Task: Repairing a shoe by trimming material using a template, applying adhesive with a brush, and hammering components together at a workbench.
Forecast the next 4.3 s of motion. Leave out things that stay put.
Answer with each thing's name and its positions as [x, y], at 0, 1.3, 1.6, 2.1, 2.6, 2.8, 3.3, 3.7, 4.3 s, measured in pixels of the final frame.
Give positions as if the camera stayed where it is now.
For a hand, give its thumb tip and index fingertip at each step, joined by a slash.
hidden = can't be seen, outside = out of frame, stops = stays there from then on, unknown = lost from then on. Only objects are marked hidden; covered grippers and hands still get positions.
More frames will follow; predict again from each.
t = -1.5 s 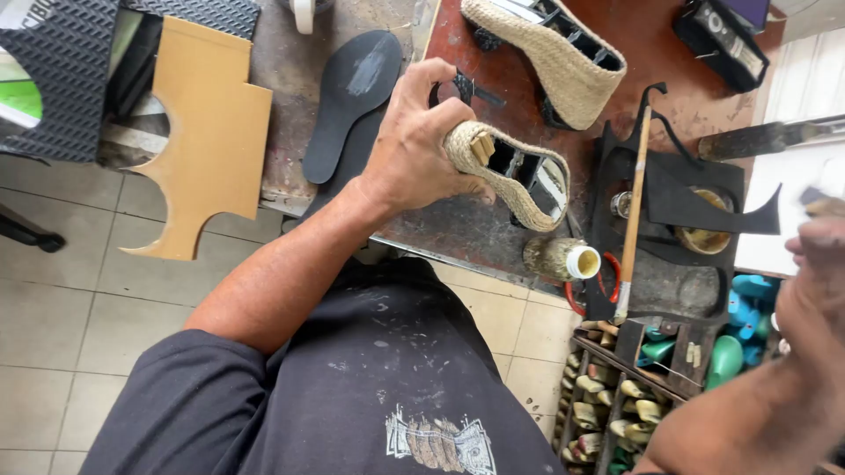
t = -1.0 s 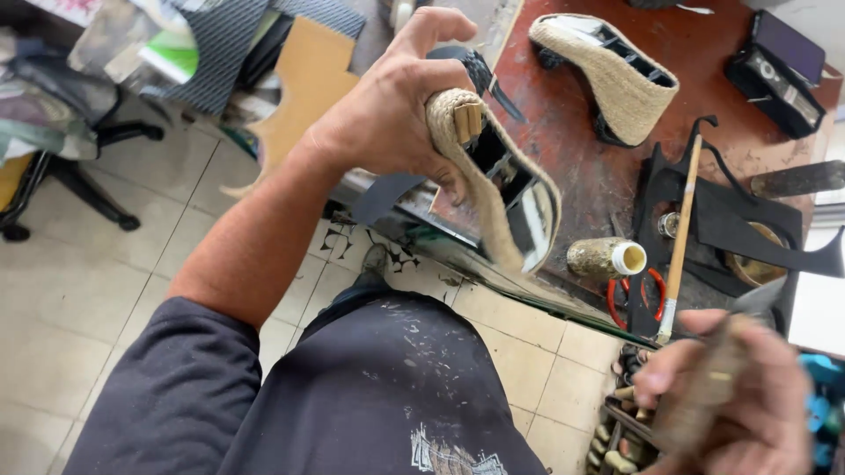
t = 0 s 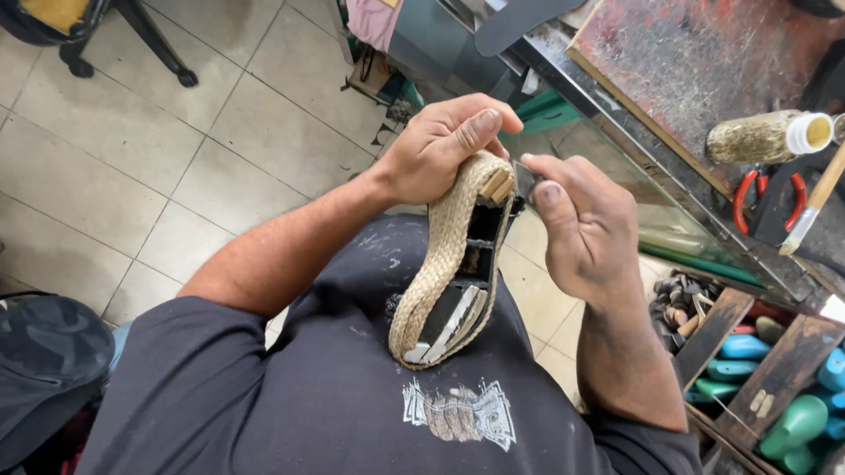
jute wedge shoe with tan heel insert: [452, 268] [403, 235] [407, 229] [412, 218] [413, 224] [411, 227] stops
wooden-handled knife: [527, 178] [474, 159] [472, 143] [493, 137] [482, 129] [476, 139] [468, 187] [494, 143] [482, 158]
left hand: [496, 110]/[525, 123] [456, 104]/[472, 99] [458, 99]/[475, 98] [460, 85]/[478, 76] [465, 93]/[483, 85] [462, 97]/[478, 91] [461, 93]/[477, 85] [471, 99]/[489, 89] [471, 104]/[487, 96]
right hand: [547, 186]/[522, 160] [477, 165]/[483, 159] [475, 148]/[480, 145] [498, 136]/[503, 135] [488, 130]/[492, 135] [478, 147]/[485, 147] [479, 188]/[483, 201] [503, 145]/[505, 159] [482, 164]/[488, 168]

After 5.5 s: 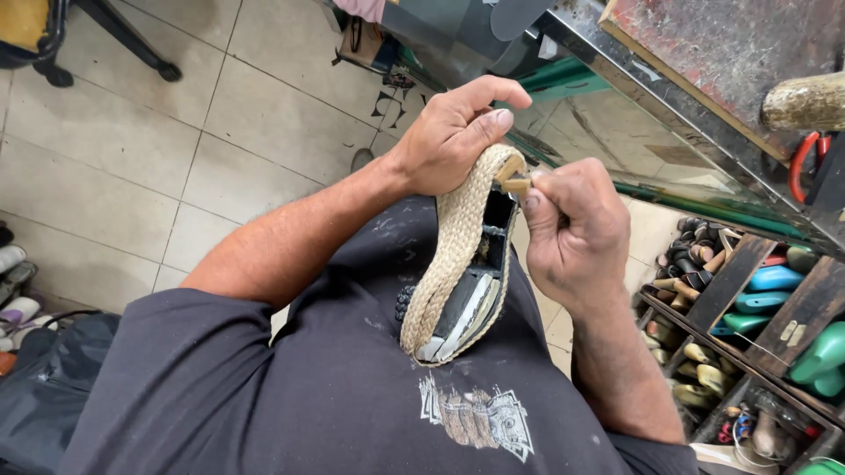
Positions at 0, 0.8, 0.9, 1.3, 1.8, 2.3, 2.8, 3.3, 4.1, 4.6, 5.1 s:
jute wedge shoe with tan heel insert: [461, 260] [470, 267] [468, 270] [466, 278] [467, 278] [469, 275] [475, 274] [476, 271] [478, 263] [485, 249] [489, 234]
wooden-handled knife: [526, 179] [542, 188] [539, 189] [527, 191] [527, 197] [540, 243] [565, 251] [540, 303] [743, 11] outside outside
small tan rubber offcut: [516, 185] [530, 203] [526, 208] hidden hidden hidden hidden hidden [695, 27] outside outside
left hand: [508, 115]/[527, 107] [521, 123]/[542, 111] [522, 128]/[541, 116] [519, 137]/[538, 129] [521, 139]/[539, 129] [521, 135]/[537, 124] [533, 138]/[546, 126] [529, 128]/[544, 120] [511, 115]/[528, 112] [508, 97]/[525, 95] [520, 77]/[534, 81]
right hand: [532, 188]/[536, 198] [550, 198]/[552, 195] [547, 193]/[548, 197] [533, 199]/[541, 205] [533, 209]/[542, 201] [545, 247]/[554, 242] [520, 229]/[524, 222] [549, 270]/[532, 268] [681, 36]/[715, 13] outside [714, 9]/outside

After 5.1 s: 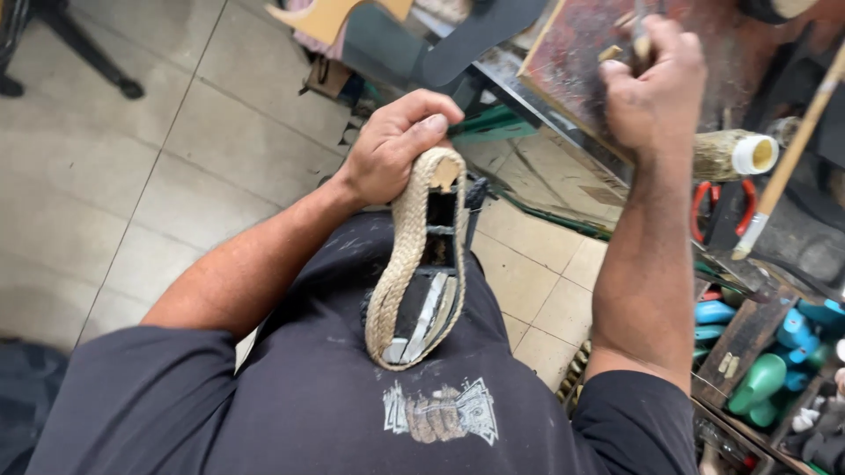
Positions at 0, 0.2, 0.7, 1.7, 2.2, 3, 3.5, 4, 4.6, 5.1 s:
jute wedge shoe with tan heel insert: [417, 261] [415, 261] [388, 265] [374, 275] [376, 279] [380, 283] [383, 281] [359, 275] [338, 249] [257, 172]
wooden-handled knife: [640, 40] [625, 44] [651, 46] [415, 192] [414, 205] [480, 285] [638, 245] [647, 16] [472, 220] [481, 221]
small tan rubber offcut: [609, 53] [609, 53] [609, 53] [609, 53] [609, 53] [609, 53] [609, 53] [609, 53] [444, 212] [453, 206]
left hand: [443, 118]/[458, 122] [433, 119]/[450, 121] [405, 118]/[427, 118] [402, 133]/[420, 142] [406, 138]/[415, 143] [400, 143]/[409, 140] [394, 142]/[405, 146] [351, 135]/[364, 137] [319, 96]/[338, 94] [239, 1]/[254, 18]
right hand: [615, 69]/[619, 34] [608, 59]/[623, 80] [619, 56]/[654, 63] [418, 196]/[431, 198] [414, 210]/[431, 203] [443, 275]/[465, 273] [585, 200]/[594, 235] [648, 46]/[628, 26] [453, 217]/[463, 230] [461, 209]/[483, 244]

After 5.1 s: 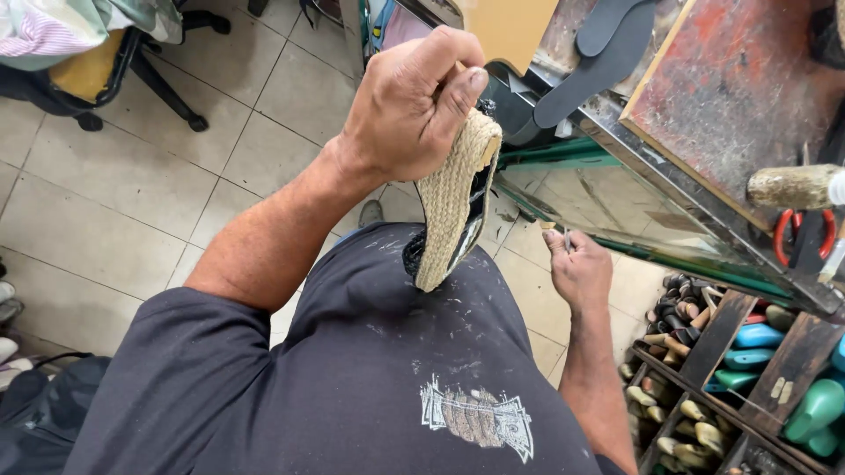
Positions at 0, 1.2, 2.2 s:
jute wedge shoe with tan heel insert: [456, 198] [431, 230] [502, 200]
wooden-handled knife: [568, 241] [579, 250] [636, 286]
left hand: [476, 68]/[474, 79] [443, 136]/[471, 138] [455, 228]/[459, 103]
right hand: [548, 230]/[570, 263] [564, 265]/[582, 238] [601, 291]/[628, 266]

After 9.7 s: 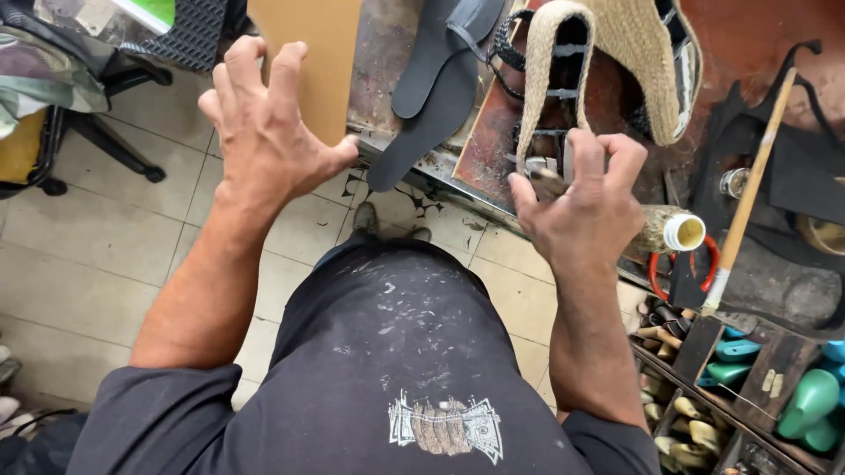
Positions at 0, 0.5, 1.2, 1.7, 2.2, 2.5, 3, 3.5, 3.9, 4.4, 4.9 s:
wooden-handled knife: [552, 185] [594, 120] [560, 166] [588, 97] [584, 198] [562, 152] [548, 139] [547, 138] [562, 127] [586, 105] [578, 117]
tan rubber sheet: [310, 59] [455, 165] [483, 182] [494, 188] [498, 190] [495, 178] [498, 171] stops
left hand: [350, 140]/[293, 46] [464, 277]/[442, 186] [471, 282]/[483, 197] [483, 277]/[497, 188] [490, 202]/[486, 156] [503, 189]/[498, 131] [502, 174]/[501, 130] [501, 175]/[500, 133] [502, 167]/[498, 134] [495, 177]/[500, 129] [493, 182]/[501, 128]
right hand: [511, 180]/[577, 135] [541, 141]/[616, 106] [584, 172]/[575, 132] [575, 83]/[606, 63] [552, 164]/[571, 168] [547, 140]/[555, 125] [533, 122]/[549, 119] [534, 124]/[549, 120] [544, 105]/[552, 102] [555, 94]/[540, 92] [549, 110]/[540, 101]

